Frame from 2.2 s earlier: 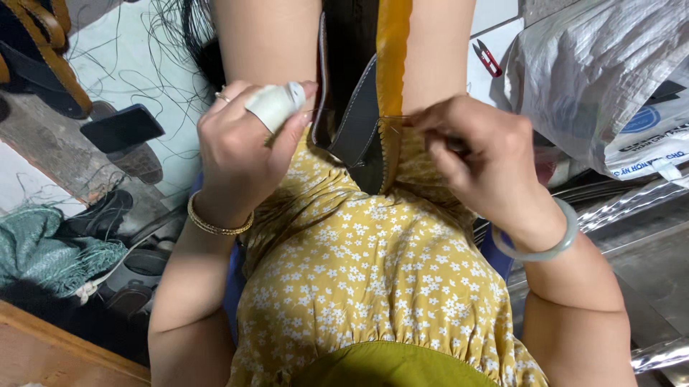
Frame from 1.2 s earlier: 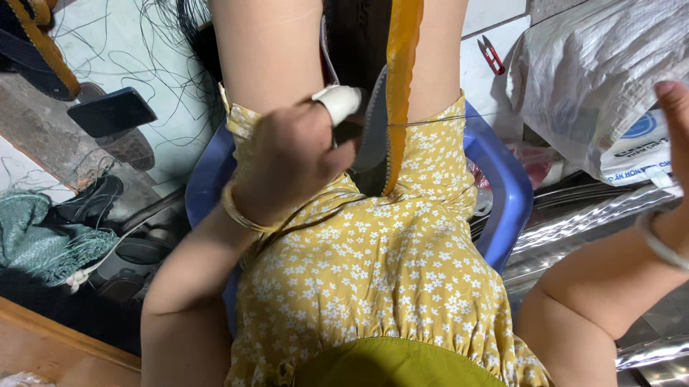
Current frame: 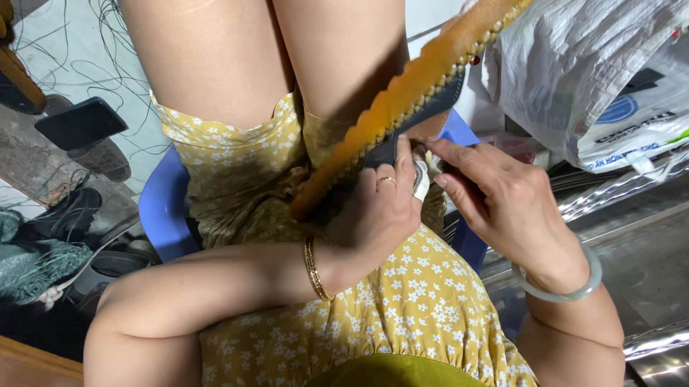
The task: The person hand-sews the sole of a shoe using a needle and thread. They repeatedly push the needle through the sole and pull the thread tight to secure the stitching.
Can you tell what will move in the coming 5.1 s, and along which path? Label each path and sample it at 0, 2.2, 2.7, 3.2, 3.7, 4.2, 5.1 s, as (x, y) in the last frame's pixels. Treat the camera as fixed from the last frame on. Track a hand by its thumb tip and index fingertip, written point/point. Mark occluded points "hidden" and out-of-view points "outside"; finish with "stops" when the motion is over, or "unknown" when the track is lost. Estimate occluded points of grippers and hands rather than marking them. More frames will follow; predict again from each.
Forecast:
black sandal with yellow sole: (415, 97) (386, 39) (365, 60) (346, 78) (358, 92) (363, 90) (356, 85)
sewing awl with wooden handle: hidden (473, 100) (457, 116) (440, 133) (422, 150) (410, 153) (407, 152)
black sewing thread: hidden hidden (254, 59) (410, 99) (418, 115) (418, 115) (385, 121)
left hand: (408, 191)/(404, 154) (387, 127)/(351, 125) (46, 24)/(12, 40) (267, 137)/(262, 131) (369, 174)/(313, 178) (365, 167)/(316, 179) (298, 175)/(281, 174)
right hand: (440, 183)/(432, 146) (435, 110)/(461, 117) unknown

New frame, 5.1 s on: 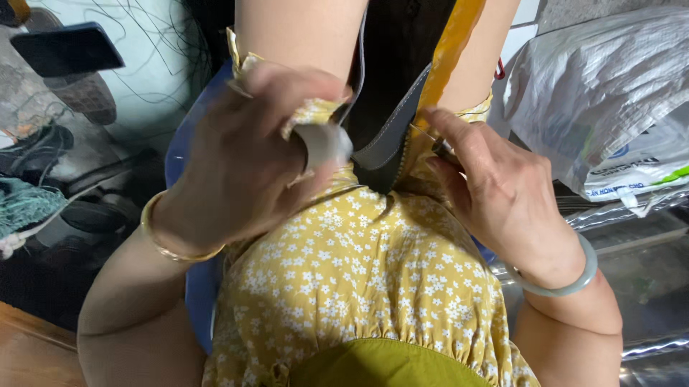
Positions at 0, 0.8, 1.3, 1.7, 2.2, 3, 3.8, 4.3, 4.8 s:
sewing awl with wooden handle: (444, 151) (446, 156) (447, 159) (446, 158) (442, 157) (442, 151) (472, 238) (452, 164) (477, 167)
black sewing thread: (468, 114) (356, 117) (332, 97) (311, 97) (294, 97) (360, 107) (438, 149) (362, 100) (341, 88)
left hand: (351, 154)/(321, 150) (342, 123)/(313, 131) (264, 94)/(259, 69) (357, 129)/(345, 143) (343, 146)/(324, 164) (378, 198)/(380, 188) (355, 114)/(357, 94) (356, 93)/(324, 98) outside/(259, 14)
right hand: (441, 158)/(435, 121) (527, 178)/(510, 128) (456, 177)/(443, 146) (465, 173)/(438, 141) (469, 178)/(435, 142) (436, 161)/(436, 145) (480, 241)/(479, 244) (449, 156)/(443, 151) (451, 153)/(453, 131)

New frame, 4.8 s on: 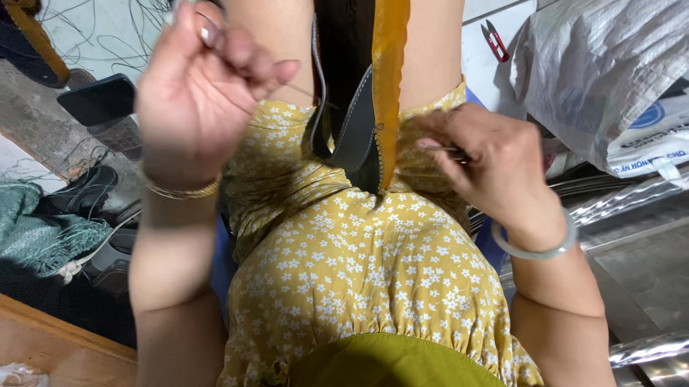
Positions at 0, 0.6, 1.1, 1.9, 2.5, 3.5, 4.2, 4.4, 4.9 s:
black sandal with yellow sole: (364, 70) (364, 70) (364, 70) (374, 72) (391, 41) (388, 62) (379, 68) (374, 69) (369, 69)
sewing awl with wooden handle: (458, 154) (481, 197) (577, 78) (424, 145) (442, 125) (594, 145) (456, 140) (439, 140) (602, 78)
black sewing thread: (312, 95) (299, 67) (431, 120) (294, 105) (377, 93) (445, 117) (412, 169) (347, 103) (437, 85)
left hand: (187, 21)/(210, 41) outside unknown
right hand: (430, 143)/(429, 121) (433, 208)/(427, 211) (540, 89)/(550, 69) (448, 155)/(406, 114) (434, 139)/(424, 140) (568, 143)/(542, 108) (403, 179)/(418, 160) (394, 164)/(423, 149) (560, 65)/(572, 39)

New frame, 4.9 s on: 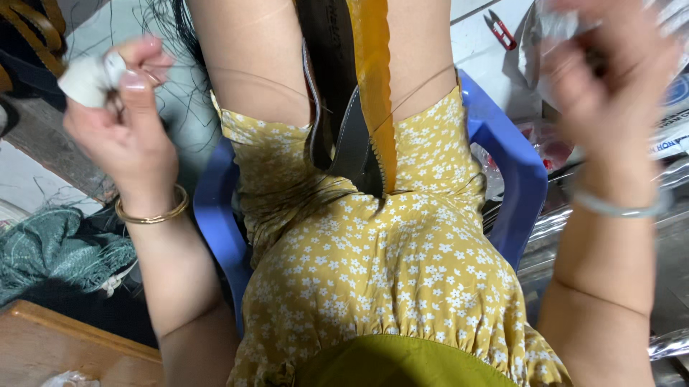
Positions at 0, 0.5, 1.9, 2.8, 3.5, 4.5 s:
black sandal with yellow sole: (350, 77) (350, 77) (356, 80) (361, 76) (366, 65) (357, 71)
sewing awl with wooden handle: (594, 59) (491, 124) (413, 135) (401, 135) (403, 131) (403, 141)
black sewing thread: (420, 86) (264, 65) (291, 73) (352, 118) (348, 114) (341, 139)
left hand: (127, 75)/(121, 64) outside/(117, 2) (354, 146)/(359, 138) (328, 140)/(319, 145) (296, 110)/(312, 83) (314, 145)/(318, 150)
right hand: (549, 51)/(556, 23) (486, 93)/(499, 124) (422, 146)/(390, 121) (394, 144)/(387, 106) (395, 142)/(390, 106) (397, 146)/(388, 111)

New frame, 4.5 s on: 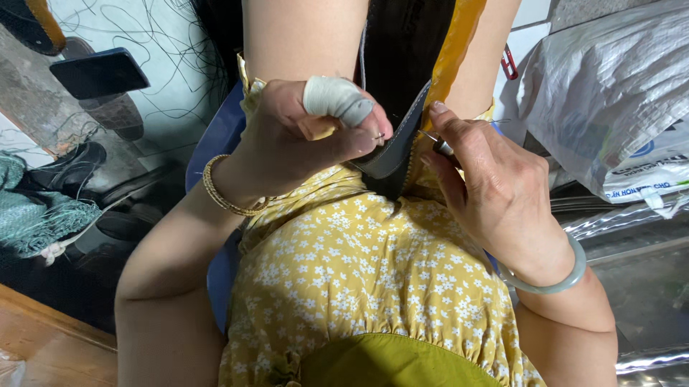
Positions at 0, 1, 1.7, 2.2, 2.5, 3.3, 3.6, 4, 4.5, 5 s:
black sandal with yellow sole: (415, 70) (404, 80) (404, 80) (404, 80) (404, 80) (410, 81) (411, 80) (412, 56) (406, 67) (418, 67)
sewing awl with wooden handle: (445, 148) (497, 228) (646, 176) (537, 164) (535, 169) (459, 145) (459, 146) (493, 145) (472, 144) (452, 143)
black sewing thread: (388, 135) (438, 141) (470, 115) (339, 68) (319, 66) (297, 69) (297, 69) (298, 77) (298, 88) (402, 107)
left hand: (376, 137)/(376, 143) (354, 110)/(342, 105) (260, 38)/(234, 93) outside outside/(203, 2) (397, 149)/(350, 149) (398, 148)/(353, 150) (412, 152)/(416, 175) (373, 148)/(362, 136) (375, 134)/(375, 124)
right hand: (434, 153)/(439, 117) (493, 223)/(488, 229) (655, 143)/(652, 141) (495, 148)/(504, 168) (561, 143)/(545, 164) (473, 160)/(442, 122) (489, 162)/(444, 117) (467, 143)/(452, 127) (457, 143)/(447, 121) (452, 139)/(439, 103)

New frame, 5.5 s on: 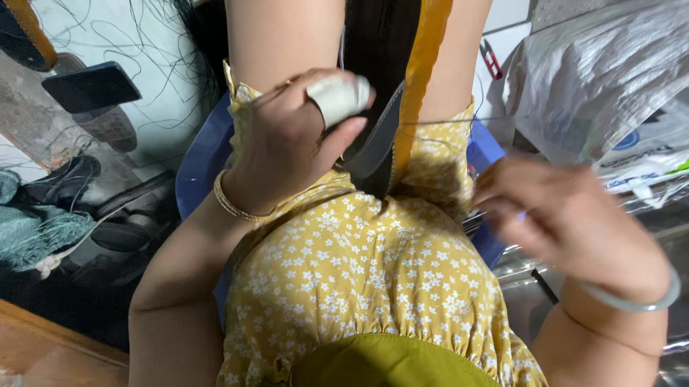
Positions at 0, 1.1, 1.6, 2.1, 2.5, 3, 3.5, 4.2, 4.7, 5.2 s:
black sandal with yellow sole: (392, 75) (392, 75) (392, 75) (392, 75) (392, 75) (392, 75) (392, 75) (371, 54) (356, 41) (367, 62)
sewing awl with wooden handle: (495, 206) (466, 118) (481, 111) (525, 97) (508, 107) (472, 127) (553, 121) hidden hidden hidden
black sewing thread: (452, 121) (330, 95) (332, 89) (309, 81) (311, 86) (394, 138) (321, 87) stops
dark smartphone: (91, 87) (91, 87) (91, 87) (91, 87) (91, 87) (91, 87) (91, 87) (88, 95) (113, 94) (113, 101)
left hand: (363, 122)/(365, 96) (304, 90)/(291, 88) (309, 84)/(296, 81) (265, 82)/(261, 69) (248, 86)/(266, 54) (360, 17)/(335, 53) unknown
right hand: (496, 204)/(485, 205) (424, 126)/(452, 133) (442, 116)/(445, 108) (486, 99)/(501, 111) (499, 108)/(497, 77) (432, 126)/(446, 147) (593, 52)/(577, 54) (535, 48)/(507, 69) (515, 23)/outside (525, 38)/(498, 58)

